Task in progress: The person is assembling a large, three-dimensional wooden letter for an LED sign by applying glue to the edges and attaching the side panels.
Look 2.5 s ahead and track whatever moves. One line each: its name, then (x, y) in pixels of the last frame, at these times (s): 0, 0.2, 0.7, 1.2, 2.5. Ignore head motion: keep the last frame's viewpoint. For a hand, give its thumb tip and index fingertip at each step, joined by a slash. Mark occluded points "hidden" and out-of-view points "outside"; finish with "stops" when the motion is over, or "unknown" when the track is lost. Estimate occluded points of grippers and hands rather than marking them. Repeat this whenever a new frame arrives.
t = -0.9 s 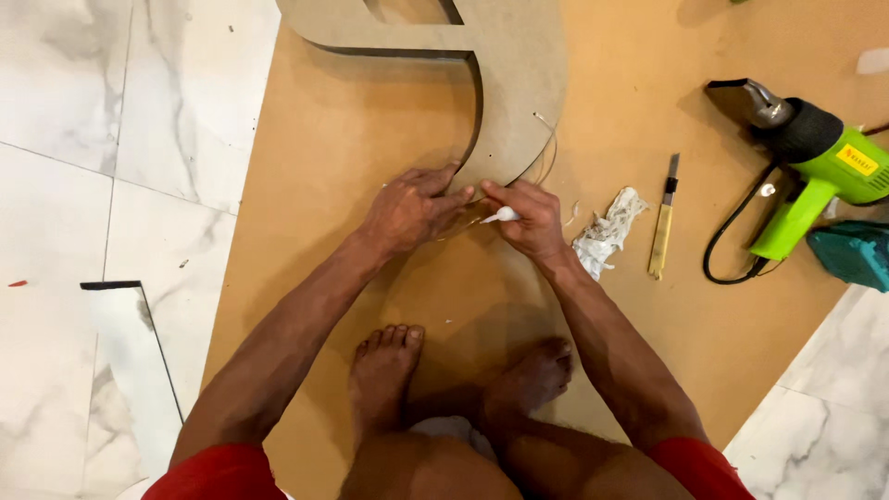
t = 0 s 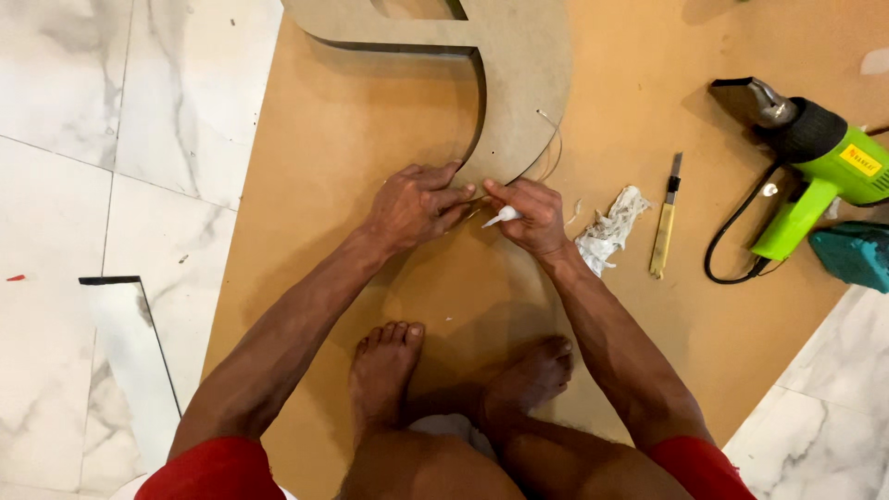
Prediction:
small white glue bottle: (506, 214) (506, 213) (508, 212) (523, 191) (555, 212)
large wooden letter: (507, 37) (506, 37) (506, 37) (505, 37) (498, 61)
left hand: (463, 205)/(470, 196) (464, 204)/(469, 197) (463, 204)/(467, 197) (463, 203)/(465, 197) (492, 229)/(506, 198)
right hand: (489, 196)/(483, 183) (491, 195)/(485, 183) (489, 196)/(485, 185) (487, 190)/(500, 167) (523, 200)/(535, 176)

